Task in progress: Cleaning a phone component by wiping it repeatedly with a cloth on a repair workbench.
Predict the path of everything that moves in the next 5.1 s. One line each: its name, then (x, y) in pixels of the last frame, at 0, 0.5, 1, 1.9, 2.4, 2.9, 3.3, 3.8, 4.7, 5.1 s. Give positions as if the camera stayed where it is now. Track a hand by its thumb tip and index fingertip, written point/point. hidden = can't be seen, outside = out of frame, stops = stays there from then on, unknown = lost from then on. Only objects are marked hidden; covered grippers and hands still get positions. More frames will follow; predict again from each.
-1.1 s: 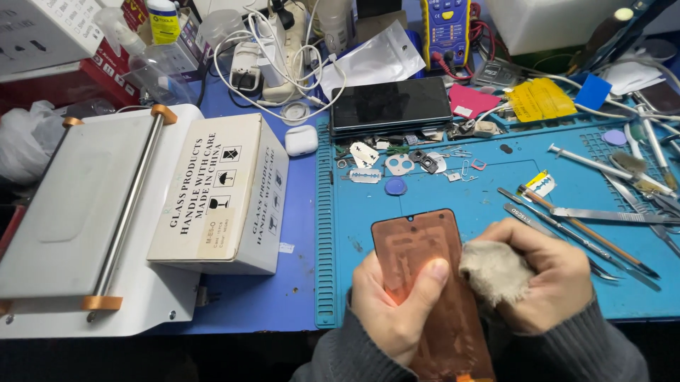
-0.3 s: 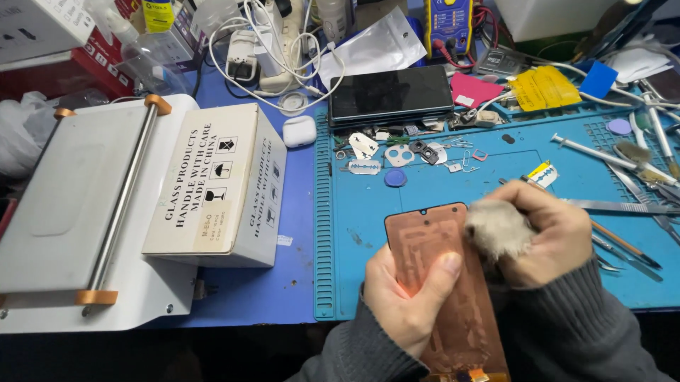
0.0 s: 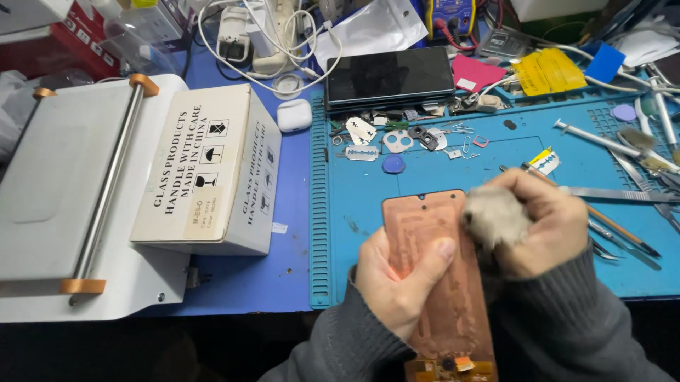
copper-backed phone display panel: (438, 289) (429, 278) (421, 274) (430, 272) (413, 265) (423, 267) (416, 242) (423, 255) (402, 232) (406, 228)
crumpled beige cloth: (496, 218) (489, 229) (478, 226) (499, 256) (488, 270) (492, 243) (501, 257) (492, 216) (473, 216) (478, 209)
left hand: (440, 240)/(443, 223) (428, 233)/(432, 218) (424, 234)/(428, 213) (437, 236)/(441, 220) (425, 230)/(431, 221) (424, 225)/(430, 216) (426, 204)/(427, 203) (428, 210)/(428, 192) (410, 193)/(416, 177) (413, 196)/(420, 183)
right hand: (477, 228)/(475, 215) (466, 229)/(468, 225) (463, 218)/(463, 212) (469, 234)/(482, 229) (461, 251)/(471, 246) (469, 233)/(473, 232) (473, 236)/(480, 232) (469, 191)/(472, 200) (448, 196)/(457, 199) (445, 194)/(456, 192)

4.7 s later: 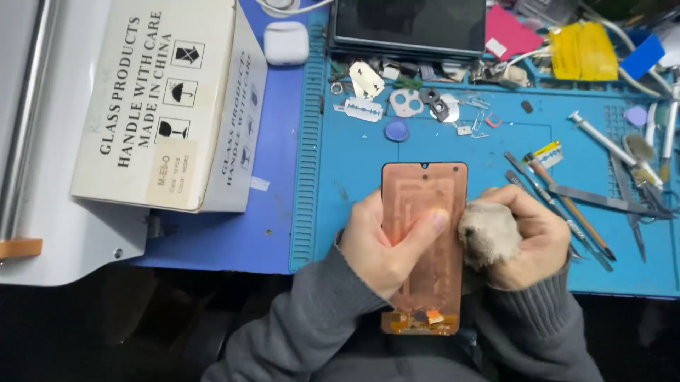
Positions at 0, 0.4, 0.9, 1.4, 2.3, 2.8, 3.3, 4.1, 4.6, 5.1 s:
copper-backed phone display panel: (423, 248) (428, 244) (426, 255) (420, 247) hidden hidden (473, 278) (383, 232) (381, 236) (391, 231)
crumpled beige cloth: (490, 233) (500, 231) (495, 203) (486, 263) hidden hidden (550, 336) (460, 259) (463, 281) (463, 253)
left hand: (443, 212)/(448, 187) (444, 214)/(450, 194) (441, 223)/(448, 204) (437, 214)/(442, 208) unknown
right hand: (470, 206)/(477, 209) (470, 206)/(480, 205) (475, 195)/(481, 193) (465, 236)/(474, 233) unknown

